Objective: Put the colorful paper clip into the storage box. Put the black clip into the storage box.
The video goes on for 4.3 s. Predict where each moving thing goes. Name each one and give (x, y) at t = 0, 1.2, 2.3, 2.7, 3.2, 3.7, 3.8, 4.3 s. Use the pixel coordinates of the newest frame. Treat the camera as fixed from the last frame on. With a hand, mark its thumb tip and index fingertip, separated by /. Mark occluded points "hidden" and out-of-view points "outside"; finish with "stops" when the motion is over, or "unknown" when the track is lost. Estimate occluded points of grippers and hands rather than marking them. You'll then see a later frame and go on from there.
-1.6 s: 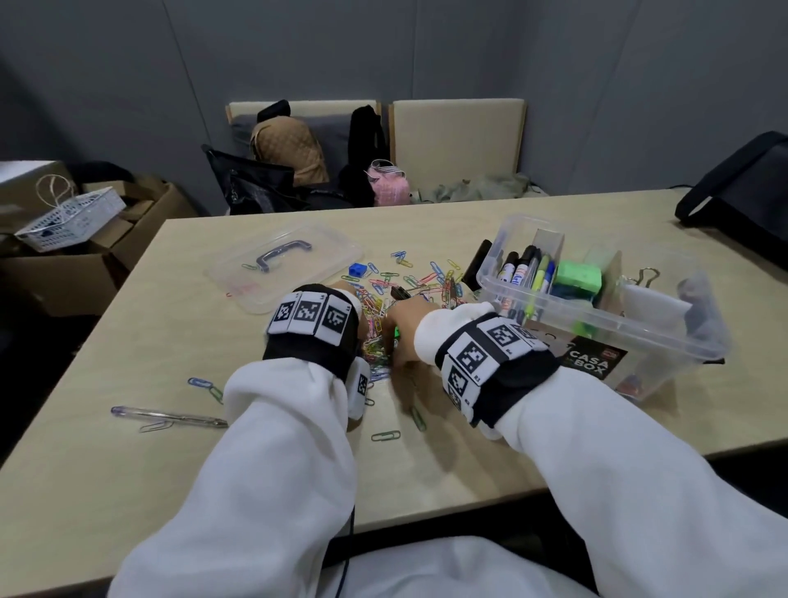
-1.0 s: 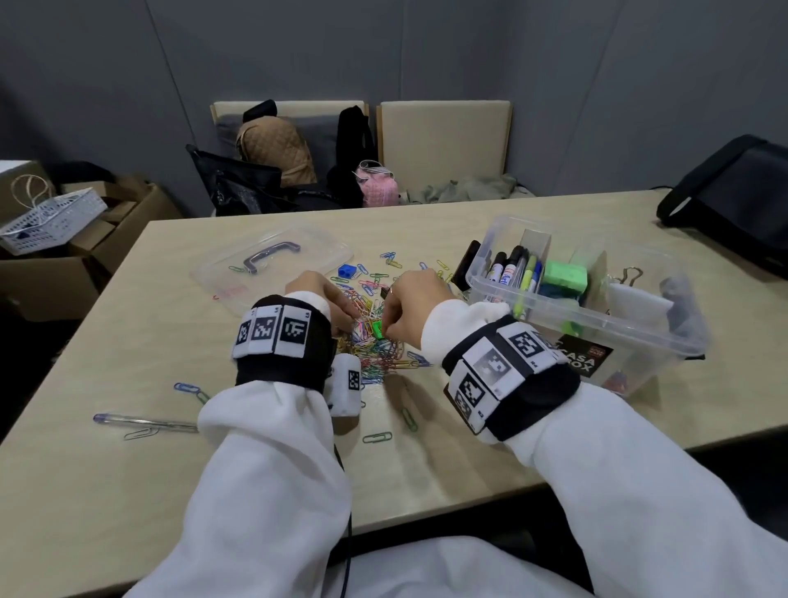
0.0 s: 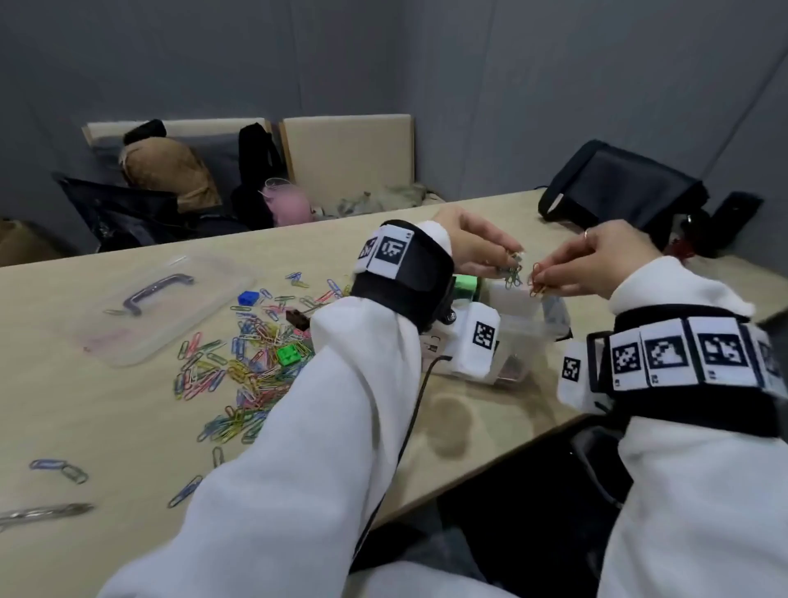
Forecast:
black binder clip: (298, 319) (298, 319) (298, 319) (294, 321) (280, 291) (264, 256) (259, 248) (319, 238)
slim pen with black tip: hidden hidden hidden hidden hidden (315, 273) (361, 226) (424, 249)
left hand: (509, 268)/(515, 256) (436, 246)/(423, 258) (301, 326)/(300, 313) (301, 325)/(300, 317) (301, 313)/(295, 308) (275, 245)/(282, 254) (270, 234)/(284, 246) (332, 217)/(346, 237)
right hand: (536, 279)/(540, 274) (475, 252)/(492, 261) (313, 355)/(318, 347) (323, 350)/(325, 339) (325, 343)/(335, 321) (325, 262)/(336, 263) (364, 218)/(375, 227) (435, 208)/(424, 233)

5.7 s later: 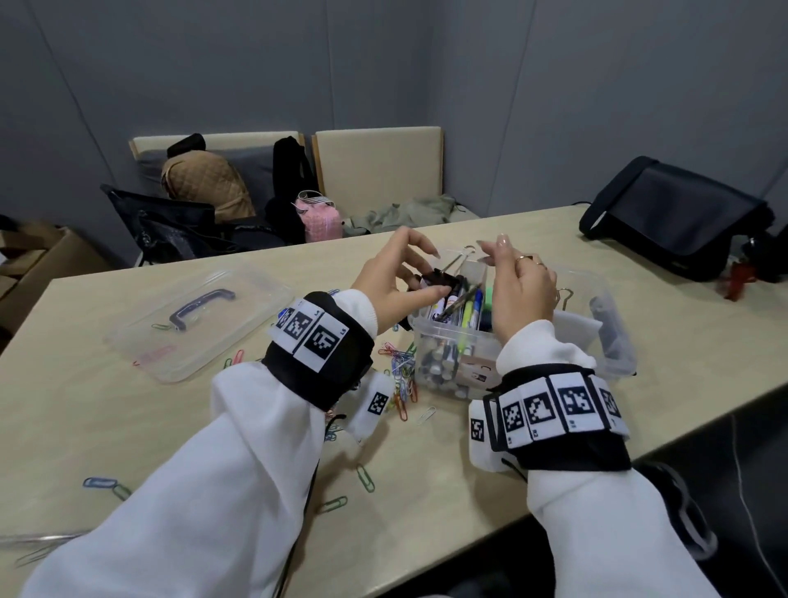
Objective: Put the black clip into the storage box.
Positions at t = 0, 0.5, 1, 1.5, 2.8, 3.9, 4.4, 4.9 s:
black binder clip: (443, 281) (544, 283) (578, 294) (561, 304) hidden hidden hidden hidden
small green sharpener: (326, 380) (326, 380) (326, 380) (326, 380) (326, 380) (340, 372) (470, 266) (503, 323)
left hand: (448, 285)/(434, 256) (488, 308)/(459, 281) (482, 301)/(465, 297) (476, 302)/(464, 296) (286, 372)/(278, 334) (316, 393)/(313, 378) (329, 386)/(323, 375) (329, 386)/(323, 376)
right hand: (500, 239)/(476, 244) (558, 242)/(558, 241) (595, 278)/(582, 268) (570, 296)/(569, 290) (346, 397)/(336, 372) (344, 386)/(338, 361) (458, 249)/(464, 259) (509, 320)/(505, 317)

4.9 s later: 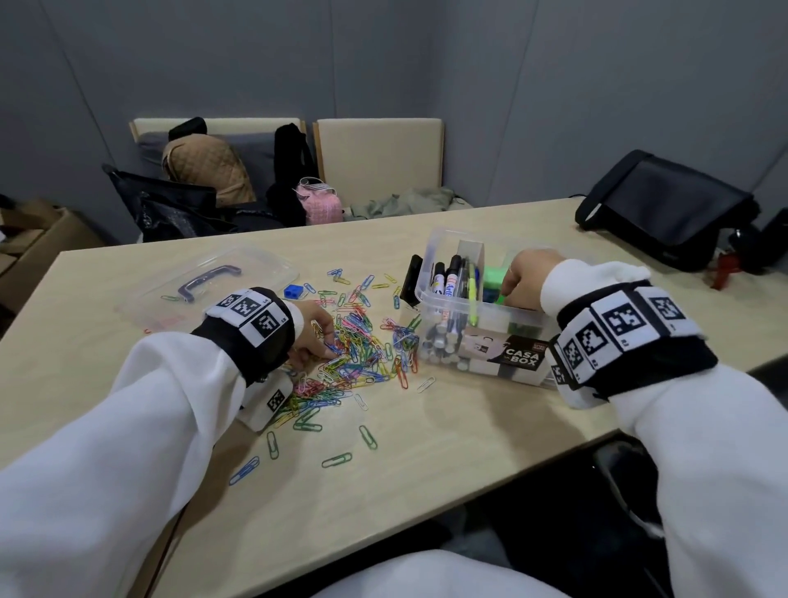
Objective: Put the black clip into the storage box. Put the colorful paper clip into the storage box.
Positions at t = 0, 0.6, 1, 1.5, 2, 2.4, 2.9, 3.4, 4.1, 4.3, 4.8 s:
bunch of colorful paper clips: hidden hidden hidden hidden hidden hidden (329, 350) (326, 317) (446, 246) (514, 247) (564, 272)
bunch of colorful paper clips: hidden hidden hidden hidden hidden hidden (355, 348) (351, 319) (557, 259) (578, 277) (582, 295)
left hand: (333, 356)/(328, 346) (336, 357)/(327, 345) (337, 356)/(327, 346) (328, 351)/(321, 345) (325, 354)/(326, 337) (333, 359)/(338, 333) (324, 349)/(328, 345) (312, 315)/(322, 313) (433, 239)/(440, 237) (499, 239)/(509, 235) (553, 262)/(559, 262)
right hand: (507, 295)/(503, 293) (487, 293)/(495, 295) (491, 260)/(490, 266) (345, 372)/(350, 344) (361, 352)/(362, 345) (355, 364)/(372, 352) (363, 357)/(364, 350) (368, 311)/(354, 312) (566, 259)/(563, 252) (591, 280)/(589, 272) (578, 307)/(582, 303)

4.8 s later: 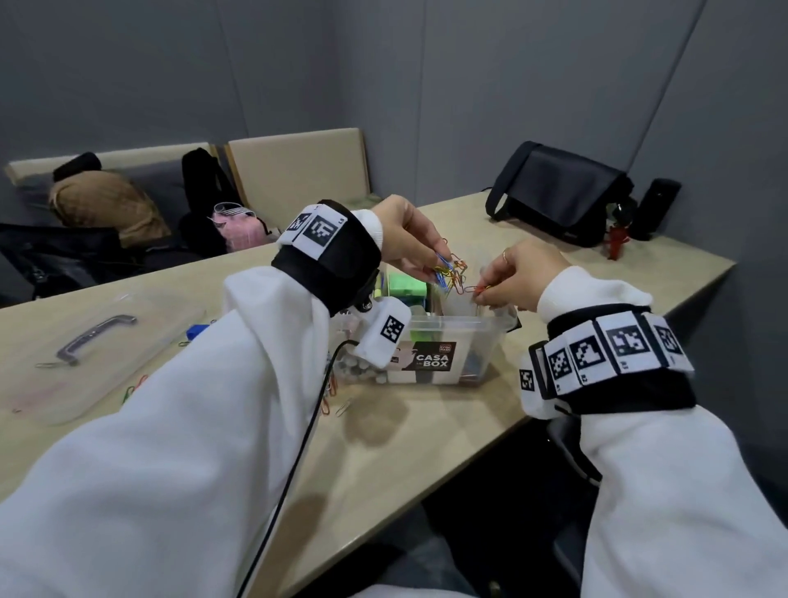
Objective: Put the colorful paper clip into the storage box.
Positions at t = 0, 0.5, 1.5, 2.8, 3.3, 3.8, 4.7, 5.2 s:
small blue sharpener: (197, 332) (197, 332) hidden (229, 346) (249, 355) (275, 321) hidden hidden
bunch of colorful paper clips: (449, 273) (465, 289) hidden hidden hidden hidden hidden hidden
left hand: (438, 265)/(444, 263) (452, 282)/(462, 281) (413, 283)/(423, 283) (216, 356)/(222, 342) (252, 353)/(239, 348) (271, 310)/(273, 324) (337, 282)/(338, 260) (308, 268)/(325, 267)
right hand: (473, 303)/(475, 299) (491, 278)/(489, 276) (447, 262)/(447, 270) (260, 436)/(271, 400) (276, 381)/(263, 359) (247, 336)/(274, 314) (396, 311)/(399, 306) (387, 287)/(401, 284)

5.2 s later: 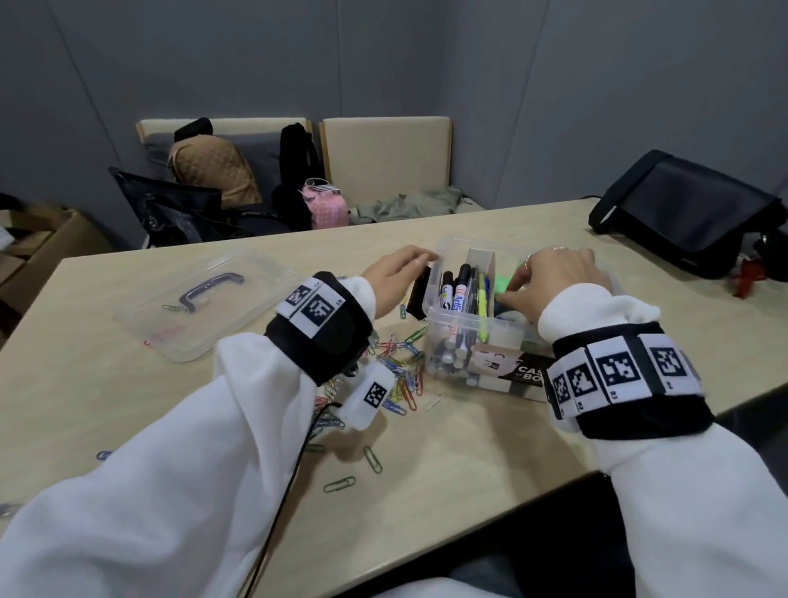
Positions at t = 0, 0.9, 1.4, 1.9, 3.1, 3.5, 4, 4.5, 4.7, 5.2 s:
bunch of colorful paper clips: hidden hidden hidden (328, 380) (415, 276) (551, 259) (577, 267) (591, 281) (608, 292) (614, 305)
bunch of colorful paper clips: hidden hidden hidden (371, 376) (493, 265) (588, 284) (593, 321) (597, 325) hidden hidden
left hand: (424, 258)/(437, 259) (332, 392)/(335, 337) (325, 390)/(331, 358) (324, 384)/(324, 372) (401, 274)/(403, 266) (536, 259)/(536, 250) (563, 265)/(561, 259) (581, 279)/(577, 272) (594, 288)/(592, 283) (600, 308)/(606, 302)
right hand: (499, 290)/(512, 289) (391, 391)/(402, 398) (361, 401)/(373, 373) (379, 385)/(379, 376) (495, 268)/(502, 266) (586, 278)/(594, 274) (588, 335)/(595, 323) (595, 335)/(595, 326) (599, 326)/(600, 316) (616, 321)/(616, 310)

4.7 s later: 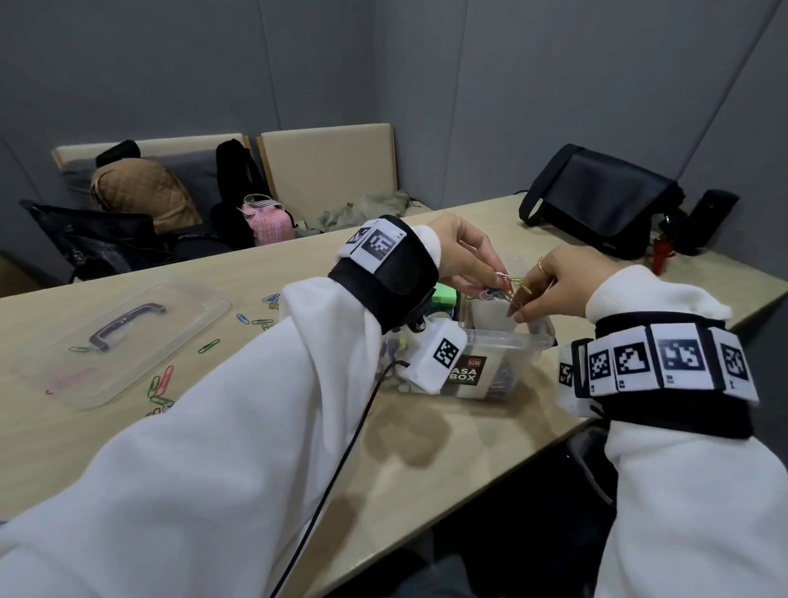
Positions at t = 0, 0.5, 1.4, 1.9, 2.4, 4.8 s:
clear plastic storage box: (468, 342) (468, 342) (468, 342) (434, 326) (466, 310) (420, 332)
left hand: (497, 285)/(496, 280) (506, 303)/(510, 297) (445, 292)/(456, 288) (280, 313)/(284, 314) (316, 317)/(318, 300) outside/(1, 392)
right hand: (510, 320)/(510, 310) (524, 313)/(522, 303) (481, 291)/(482, 296) (341, 316)/(376, 302) (360, 307)/(390, 293) outside

